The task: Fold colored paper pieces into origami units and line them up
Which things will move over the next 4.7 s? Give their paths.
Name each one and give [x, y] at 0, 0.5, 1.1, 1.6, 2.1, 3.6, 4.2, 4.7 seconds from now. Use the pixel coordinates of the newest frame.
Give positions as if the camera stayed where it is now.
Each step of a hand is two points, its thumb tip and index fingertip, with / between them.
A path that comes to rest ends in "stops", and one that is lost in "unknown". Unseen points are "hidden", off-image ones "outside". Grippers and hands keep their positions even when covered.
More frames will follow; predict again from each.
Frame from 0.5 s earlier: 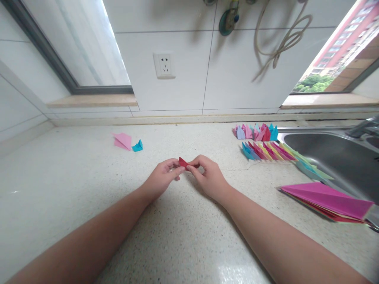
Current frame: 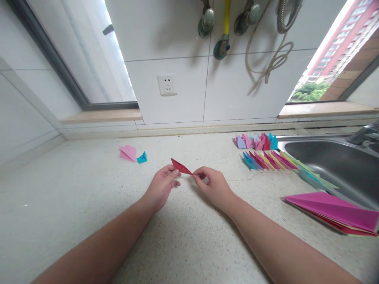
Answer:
red folded paper piece: [181, 167] [183, 166] [189, 164] [206, 159] [261, 178] [311, 186] [322, 188] [311, 186]
left hand: [180, 171]/[180, 170] [180, 172]/[180, 167] [179, 174]/[180, 171] [179, 179]/[181, 176] [181, 181]/[183, 178] [185, 183]/[186, 180] stops
right hand: [195, 177]/[193, 178] [200, 174]/[198, 175] [203, 174]/[205, 176] [214, 178]/[216, 181] [289, 199]/[285, 204] [344, 201]/[341, 201] [347, 198]/[346, 199] [333, 199]/[341, 195]

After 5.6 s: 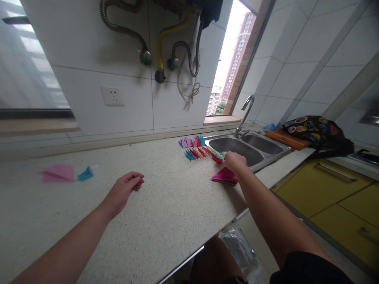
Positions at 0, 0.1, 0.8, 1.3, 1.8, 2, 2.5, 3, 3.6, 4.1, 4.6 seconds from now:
blue folded paper piece: [86, 174] [86, 174] [86, 174] [86, 174] [86, 174] [85, 173] [87, 170] [129, 171] [133, 171] stops
left hand: [142, 178]/[143, 177] [142, 177]/[143, 177] [141, 176]/[143, 176] [136, 174]/[139, 172] [85, 174]/[77, 172] [80, 174]/[75, 173] [78, 169]/[78, 171] [121, 169]/[122, 170] [123, 169]/[124, 171] [118, 167]/[119, 169] [118, 166]/[121, 167]
right hand: [224, 162]/[226, 160] [224, 161]/[225, 159] [142, 165]/[140, 168] [142, 166]/[140, 170] [143, 167]/[142, 172] [143, 168]/[143, 173] [143, 166]/[142, 172] [142, 165]/[141, 164] [143, 166]/[142, 167] [145, 162]/[144, 164] [144, 162]/[144, 165]

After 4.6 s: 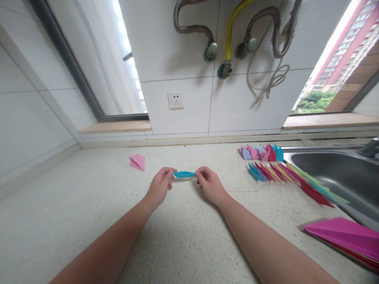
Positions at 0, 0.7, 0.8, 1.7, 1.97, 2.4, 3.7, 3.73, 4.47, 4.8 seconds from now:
blue folded paper piece: [184, 175] [182, 180] stops
left hand: [172, 171]/[175, 173] [186, 187]/[185, 176] [186, 187]/[184, 175] [184, 184]/[184, 182] [184, 187]/[185, 180] [183, 185]/[184, 182] [183, 181]/[185, 179] [183, 182]/[185, 179] [185, 183]/[186, 182] [181, 179]/[182, 180]
right hand: [197, 173]/[196, 175] [193, 178]/[192, 180] [193, 178]/[192, 180] [186, 186]/[188, 184] [188, 184]/[189, 185] [189, 185]/[187, 185] [186, 185]/[187, 183] [186, 185]/[187, 183] [186, 183]/[186, 185] [185, 185]/[186, 189]

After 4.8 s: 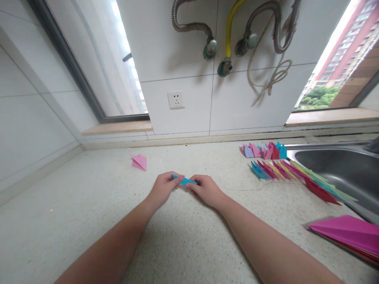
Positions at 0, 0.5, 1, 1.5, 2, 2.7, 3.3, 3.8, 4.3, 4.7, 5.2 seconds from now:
right hand: [187, 185]/[188, 189] [189, 186]/[189, 191] [190, 177]/[189, 184] [187, 188]/[188, 192] [185, 191]/[189, 187] [188, 184]/[194, 186] [190, 180]/[196, 183] [190, 183]/[191, 184] [188, 183]/[189, 181] [190, 181]/[189, 182] [189, 182]/[190, 186]

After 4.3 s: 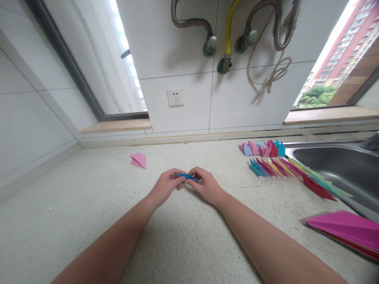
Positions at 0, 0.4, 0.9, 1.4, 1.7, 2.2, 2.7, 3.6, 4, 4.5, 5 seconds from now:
right hand: [188, 180]/[188, 178] [190, 178]/[189, 179] [189, 180]/[190, 183] [191, 175]/[186, 174] [191, 176]/[187, 173] [190, 177]/[187, 175] [192, 173]/[187, 172] [188, 181]/[188, 174] stops

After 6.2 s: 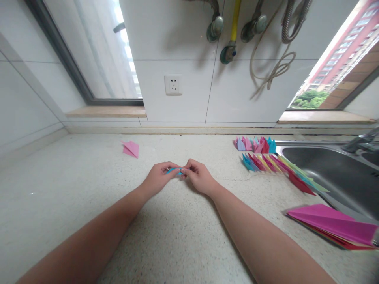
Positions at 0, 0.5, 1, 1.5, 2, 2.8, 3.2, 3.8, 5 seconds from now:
blue folded paper piece: [179, 172] [178, 166] [181, 164] [181, 165] [179, 167] [180, 162] [181, 164] [179, 164] [182, 165]
left hand: [180, 170]/[181, 170] [177, 167]/[178, 168] [177, 166]/[179, 159] [177, 167]/[180, 162] [178, 167]/[181, 166] [178, 166]/[178, 162] [178, 168]/[178, 163] [178, 167]/[173, 162] [180, 167]/[179, 167]
right hand: [182, 170]/[185, 174] [182, 167]/[179, 169] [184, 166]/[182, 161] [182, 168]/[179, 163] [182, 167]/[180, 168] [182, 167]/[182, 160] [185, 163]/[185, 164] [181, 168]/[183, 167] [183, 166]/[184, 167]

